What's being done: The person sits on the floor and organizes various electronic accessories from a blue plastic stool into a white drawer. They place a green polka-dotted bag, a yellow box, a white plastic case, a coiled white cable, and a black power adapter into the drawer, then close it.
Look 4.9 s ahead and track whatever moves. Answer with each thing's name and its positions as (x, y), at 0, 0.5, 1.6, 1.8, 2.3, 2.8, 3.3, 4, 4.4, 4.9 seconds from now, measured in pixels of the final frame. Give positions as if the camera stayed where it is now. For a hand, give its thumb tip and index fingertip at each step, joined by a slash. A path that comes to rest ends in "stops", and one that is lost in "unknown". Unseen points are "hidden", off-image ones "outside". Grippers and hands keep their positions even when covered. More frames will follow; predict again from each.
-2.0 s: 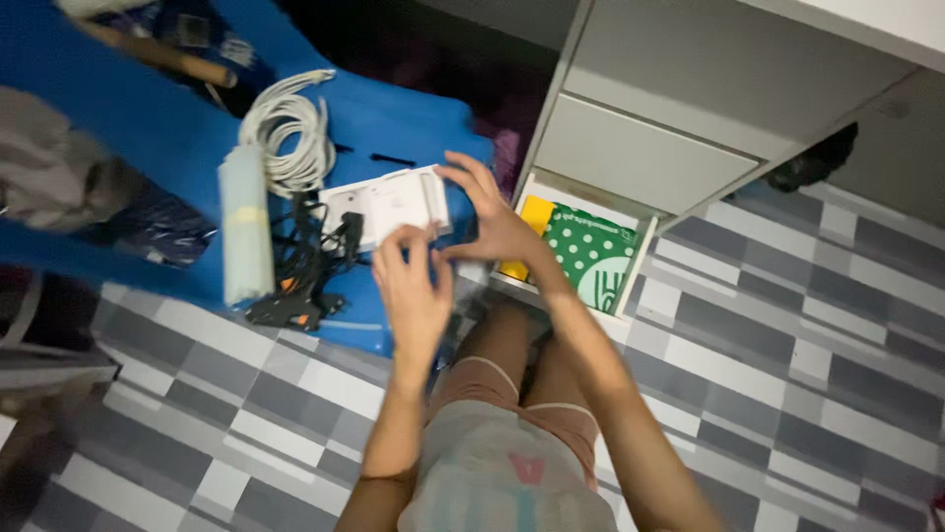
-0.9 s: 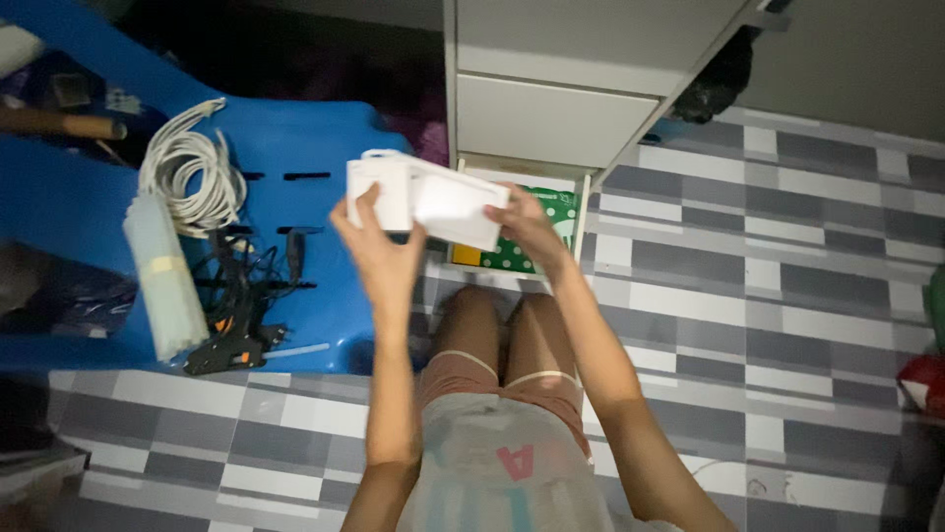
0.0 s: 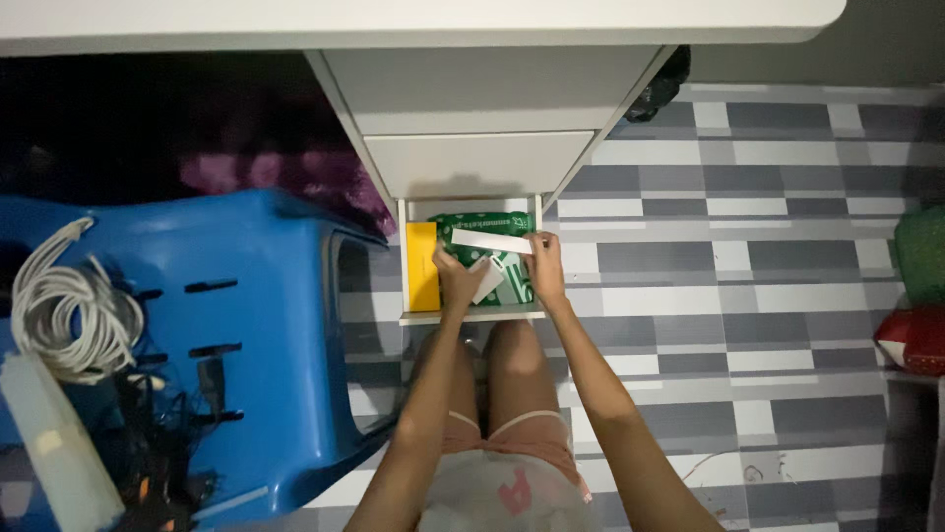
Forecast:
large white phone box: (492, 241) (496, 225) (479, 212) stops
small white box: (484, 278) (487, 296) (484, 276) (466, 235) (431, 222) (427, 207) (403, 221) stops
large coiled white cable: (77, 319) (77, 319) (77, 319) (77, 319) (77, 319) (77, 319) (77, 319) (77, 319) (64, 289) outside
left hand: (490, 266)/(443, 239) (475, 232)/(451, 221) (472, 276)/(470, 258) (461, 256)/(450, 238) (434, 221)/(419, 212) (432, 222)/(414, 205) (405, 361)/(364, 325) (51, 418)/outside (142, 304)/(78, 280) outside
right hand: (526, 255)/(526, 238) (525, 238)/(530, 221) (483, 284)/(490, 257) (473, 249)/(475, 228) (451, 230)/(441, 215) (461, 251)/(447, 227) (404, 327)/(396, 318) (214, 475)/(225, 462) (229, 463)/(239, 453) (257, 418)/(260, 418)

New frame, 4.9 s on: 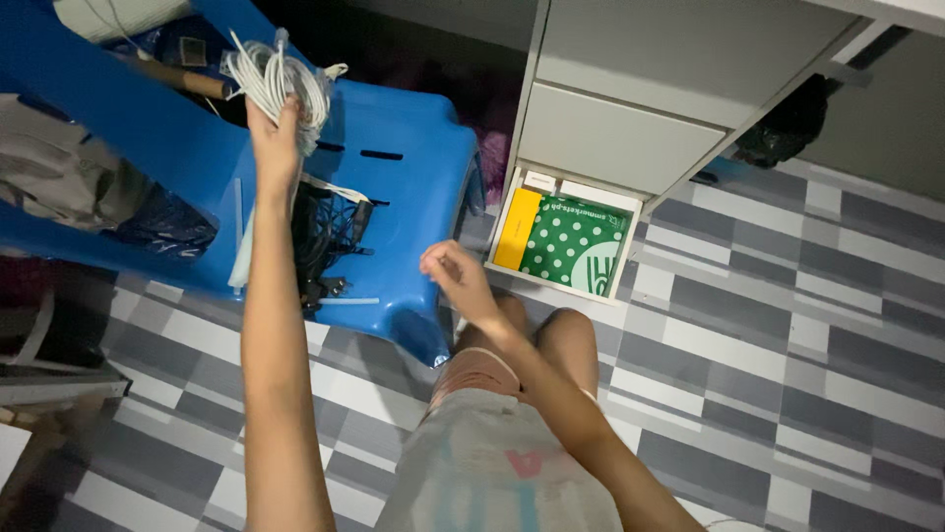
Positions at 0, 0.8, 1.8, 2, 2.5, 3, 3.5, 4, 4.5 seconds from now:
large coiled white cable: (281, 86) (539, 271) (578, 281) (577, 281) (584, 284) (600, 284) stops
bundle of glue sticks: (244, 254) (244, 254) (244, 254) (244, 254) (244, 254) (244, 254) (294, 216) (229, 194) (589, 255)
left hand: (291, 101)/(263, 72) (543, 303)/(538, 271) (571, 282)/(549, 263) (565, 285)/(550, 262) (578, 284)/(577, 257) (581, 298)/(576, 267) (313, 250)/(258, 212) (283, 234)/(200, 196) (579, 302)/(567, 244)
right hand: (426, 265)/(423, 268) (539, 280)/(555, 244) (574, 263)/(572, 250) (584, 280)/(590, 257) (601, 285)/(605, 277) (577, 267)/(579, 264) (490, 286)/(492, 305) (509, 279)/(504, 284) (565, 274)/(588, 239)

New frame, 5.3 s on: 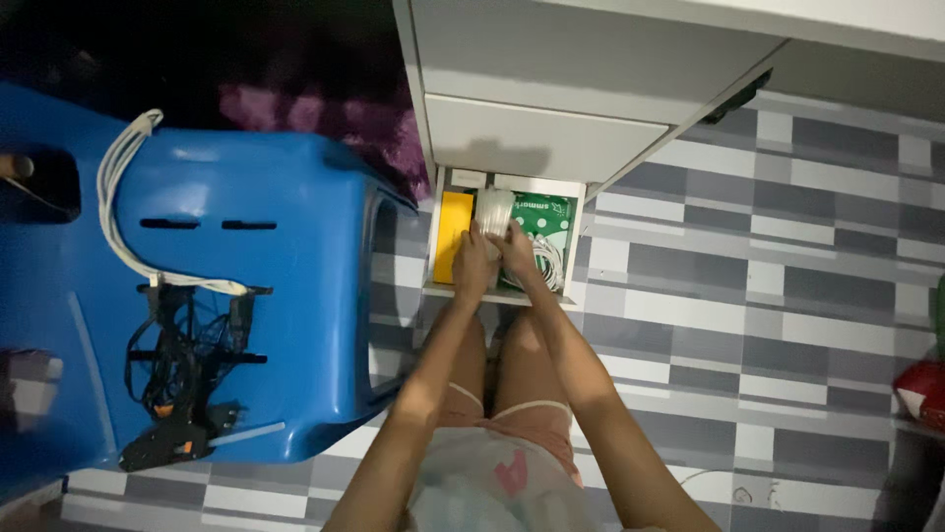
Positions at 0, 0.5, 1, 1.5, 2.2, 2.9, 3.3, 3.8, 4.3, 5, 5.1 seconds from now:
short folded white cable: (109, 225) (109, 225) (109, 225) (109, 225) (91, 184) (506, 256) (510, 287) (566, 276) (576, 246) (562, 265) (560, 267)
left hand: (498, 258)/(474, 222) (478, 260)/(478, 226) (479, 273)/(470, 243) (198, 237)/(197, 260) (121, 185)/(83, 181) (479, 309)/(481, 308) (503, 296)/(507, 296) (558, 269)/(563, 270) (543, 259)/(547, 234) (543, 264)/(553, 244) (545, 264)/(552, 244)
right hand: (488, 235)/(502, 222) (473, 233)/(484, 222) (489, 240)/(499, 230) (433, 279)/(431, 303) (538, 280)/(537, 273) (559, 283)/(557, 274) (540, 297)/(533, 294) (580, 291)/(584, 275) (607, 254)/(617, 238) (551, 245)/(558, 238) (552, 249)/(557, 246)

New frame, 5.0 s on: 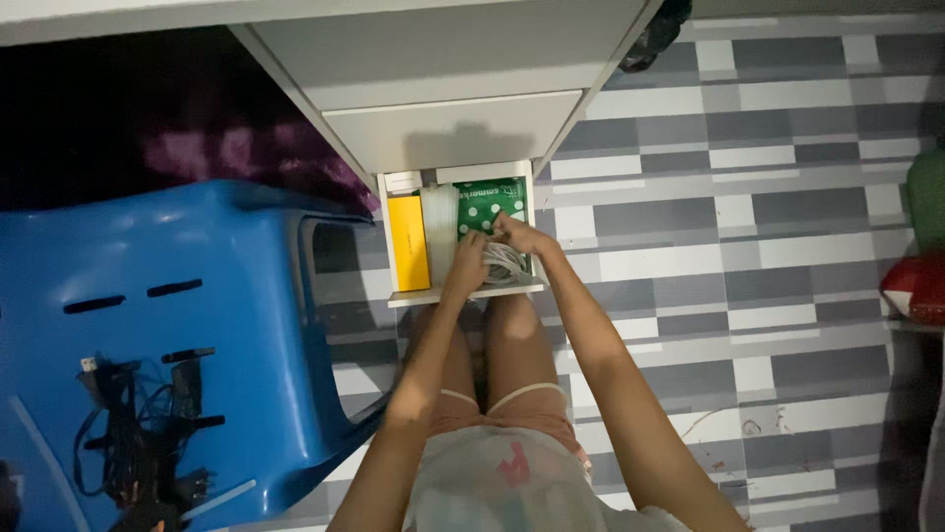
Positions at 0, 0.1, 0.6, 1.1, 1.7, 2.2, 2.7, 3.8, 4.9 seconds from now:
short folded white cable: (502, 254) (501, 255) (493, 257) (492, 244) (453, 273) stops
single glue stick: (41, 465) (41, 465) (41, 465) (41, 465) (41, 465) outside outside (428, 228) hidden
left hand: (482, 257)/(487, 234) (484, 257)/(486, 234) (483, 248)/(475, 228) (493, 249)/(478, 215) (376, 389)/(359, 353) outside outside (409, 260)/(409, 249) (246, 488)/(221, 478)
right hand: (485, 236)/(492, 225) (488, 239)/(493, 233) (495, 231)/(491, 229) (495, 245)/(496, 224) (381, 335)/(367, 329) outside outside (413, 247)/(420, 243) (294, 331)/(285, 318)

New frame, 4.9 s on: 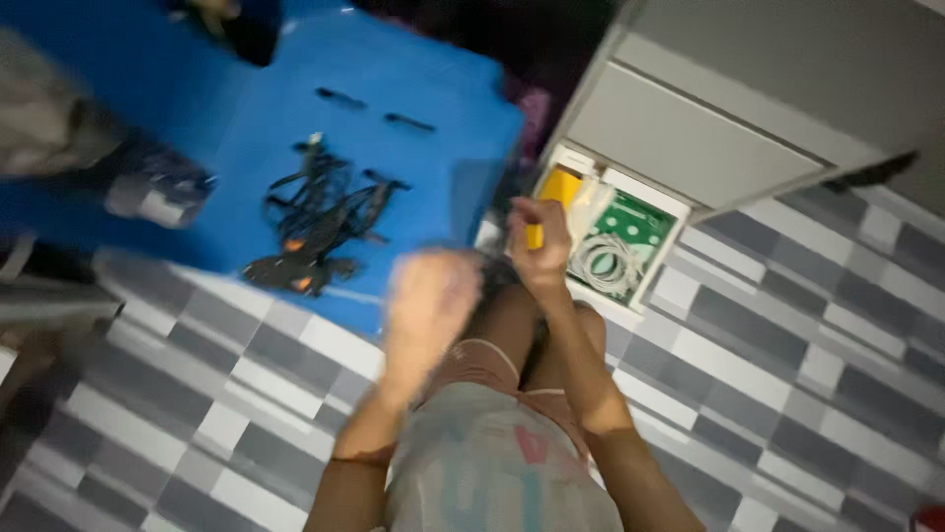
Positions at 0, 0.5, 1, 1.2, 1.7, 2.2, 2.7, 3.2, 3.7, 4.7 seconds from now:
black hot glue gun: (292, 266) (309, 241) (321, 235) (340, 225) (386, 234) (558, 255) (542, 306) (547, 343) (614, 390) (560, 270)
black power cord: (325, 199) (325, 199) (337, 170) (351, 169) (335, 182) (396, 195) (394, 213) stops
left hand: (469, 281)/(466, 262) (291, 231)/(292, 204) (289, 212)/(286, 186) (315, 197)/(311, 184) (331, 190)/(339, 194) (432, 241)/(412, 223) (512, 307)/(503, 277) (533, 292)/(543, 282) (502, 240)/(518, 235) (495, 351)/(504, 338)
right hand: (515, 219)/(519, 205) (371, 253)/(358, 234) (346, 278)/(351, 227) (340, 266)/(360, 228) (384, 238)/(398, 211) (570, 251)/(566, 235) (550, 309)/(560, 296) (543, 348)/(558, 321) (607, 368)/(623, 363) (572, 279)/(571, 270)

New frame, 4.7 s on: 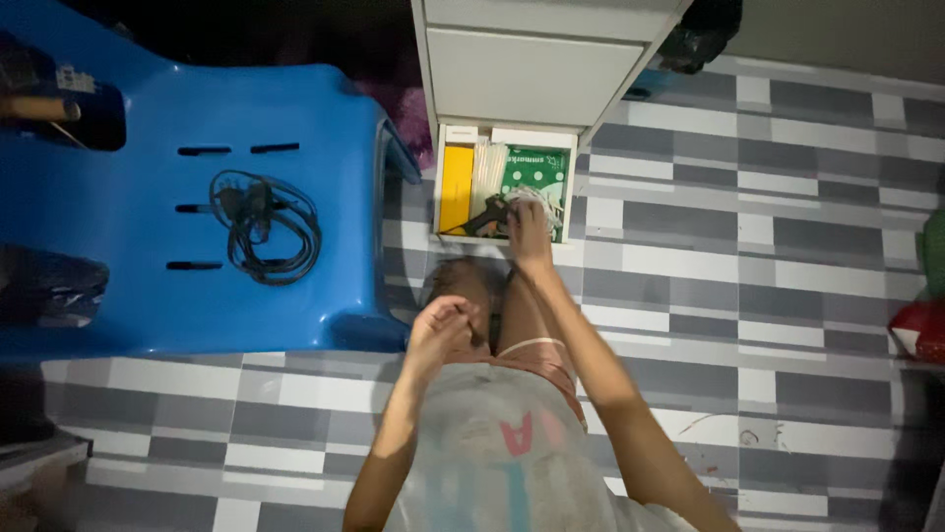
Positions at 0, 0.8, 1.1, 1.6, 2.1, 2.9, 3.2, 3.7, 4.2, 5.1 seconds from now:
black hot glue gun: (493, 216) (485, 218) (485, 218) (497, 238) (504, 253) (470, 273) (471, 275) (460, 276) (455, 274) (484, 296)
left hand: (465, 318)/(467, 303) (508, 333)/(512, 322) (497, 315)/(501, 307) (502, 328)/(507, 322) (484, 292)/(493, 304) (472, 299)/(463, 262) (474, 302)/(460, 262) (457, 277)/(457, 266) (450, 275)/(457, 267) (469, 292)/(481, 290)
right hand: (510, 219)/(506, 210) (500, 336)/(495, 329) (500, 315)/(488, 313) (524, 306)/(517, 298) (499, 290)/(499, 281) (501, 294)/(498, 289) (505, 295)/(514, 303) (509, 287)/(508, 303) (513, 290)/(519, 288) (531, 279)/(529, 260)

